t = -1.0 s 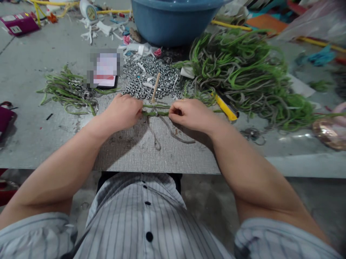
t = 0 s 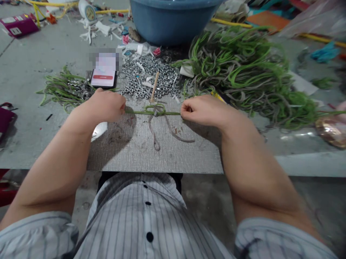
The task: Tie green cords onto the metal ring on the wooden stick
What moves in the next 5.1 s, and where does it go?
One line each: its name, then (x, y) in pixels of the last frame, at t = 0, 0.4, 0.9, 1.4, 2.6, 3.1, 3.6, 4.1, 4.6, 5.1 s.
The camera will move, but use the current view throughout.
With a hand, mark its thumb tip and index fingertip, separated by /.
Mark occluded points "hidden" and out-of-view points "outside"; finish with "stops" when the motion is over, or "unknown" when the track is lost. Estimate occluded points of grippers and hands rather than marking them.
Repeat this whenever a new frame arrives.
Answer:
grey cord: (167, 122) (167, 122) (155, 123) (156, 124) (162, 121) (163, 121) (163, 121) (163, 122) (160, 128) (156, 129)
left hand: (118, 108)/(116, 114) (125, 103)/(131, 100) (146, 114)/(152, 111) (151, 117)/(154, 111) (144, 118)/(151, 113) (150, 118)/(152, 111) (150, 118)/(150, 111) (152, 117)/(154, 113) stops
right hand: (184, 114)/(186, 118) (174, 101)/(169, 104) (156, 114)/(155, 114) (157, 116)/(155, 113) (166, 112)/(161, 113) (173, 109)/(158, 110) (164, 113)/(152, 113) (174, 121)/(169, 124) (165, 137)/(158, 138) (156, 132)/(161, 136)

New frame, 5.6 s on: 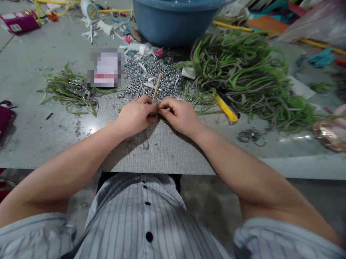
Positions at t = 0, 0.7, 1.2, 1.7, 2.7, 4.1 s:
grey cord: (157, 117) (158, 117) (157, 117) (157, 116) (163, 124) (157, 121)
left hand: (151, 117)/(156, 114) (153, 115)/(155, 113) (153, 114)/(156, 113) (152, 115)/(156, 113) (152, 115)/(156, 113) (144, 109)/(152, 109)
right hand: (160, 111)/(158, 112) (159, 117)/(156, 118) (158, 112)/(156, 117) (159, 114)/(157, 117) (163, 136)/(156, 96) (157, 126)/(146, 113)

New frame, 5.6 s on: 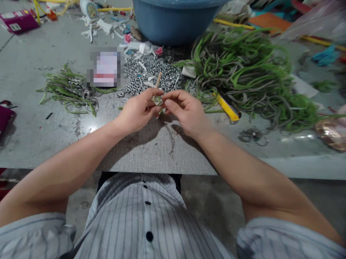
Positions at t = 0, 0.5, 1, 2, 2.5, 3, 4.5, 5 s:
green cord: (159, 102) (161, 108) (159, 106) (158, 108) stops
grey cord: (167, 124) (166, 125) (168, 130) (159, 123) (159, 126) (155, 130) (164, 119) (163, 119)
left hand: (157, 108)/(162, 96) (155, 110)/(157, 112) (150, 109)/(152, 112) (151, 114)/(154, 117) (151, 117)/(154, 114) (150, 120)/(154, 107) (149, 121)/(132, 94) (146, 108)/(147, 106)
right hand: (160, 101)/(160, 101) (158, 103)/(163, 112) (155, 119)/(155, 118) (157, 118)/(156, 121) (153, 137)/(157, 142) (157, 122)/(153, 125) (163, 118)/(178, 107) (162, 107)/(154, 108)

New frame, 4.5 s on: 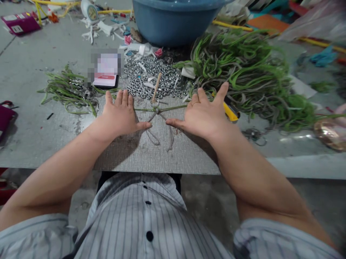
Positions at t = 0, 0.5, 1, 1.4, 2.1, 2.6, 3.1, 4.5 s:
left hand: (149, 122)/(132, 94) (146, 108)/(147, 106) (140, 109)/(145, 112) (143, 108)/(145, 108) (147, 114)/(147, 115) (144, 119)/(143, 120) (147, 111)/(143, 113) (144, 118)/(143, 119)
right hand: (163, 118)/(178, 107) (162, 108)/(154, 108) (164, 109)/(160, 114) (165, 109)/(161, 112) (161, 114)/(159, 114) (163, 120)/(163, 123) (160, 113)/(159, 115) (163, 120)/(165, 125)

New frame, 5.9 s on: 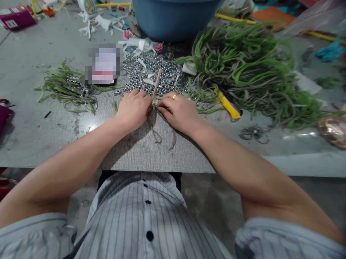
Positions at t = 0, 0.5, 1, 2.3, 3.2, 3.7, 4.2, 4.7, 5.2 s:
left hand: (146, 105)/(148, 109) (144, 105)/(147, 104) (147, 111)/(145, 109) (139, 102)/(142, 99) (157, 124)/(162, 98) (145, 103)/(153, 96) (147, 104)/(153, 99) stops
right hand: (159, 107)/(155, 110) (162, 106)/(158, 108) (160, 112)/(160, 110) (173, 97)/(168, 99) (172, 96)/(173, 85) (179, 94)/(172, 88) (183, 93)/(176, 88) (182, 92)/(177, 84) (180, 92)/(173, 92)

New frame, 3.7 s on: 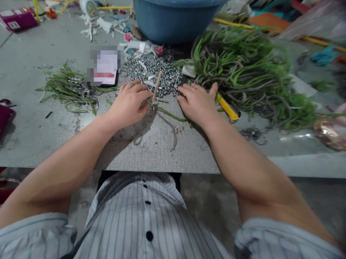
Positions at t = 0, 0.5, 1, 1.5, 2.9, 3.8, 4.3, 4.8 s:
left hand: (145, 104)/(153, 98) (147, 105)/(153, 100) (148, 106)/(153, 101) (147, 107)/(152, 103) (154, 119)/(146, 125) (153, 140)/(142, 147) (161, 108)/(154, 119) (164, 96)/(149, 116)
right hand: (179, 96)/(172, 90) (182, 95)/(176, 90) (182, 94)/(177, 86) (180, 94)/(173, 94) (152, 129)/(151, 137) (171, 112)/(164, 115) (196, 85)/(191, 89) (198, 83)/(194, 86)

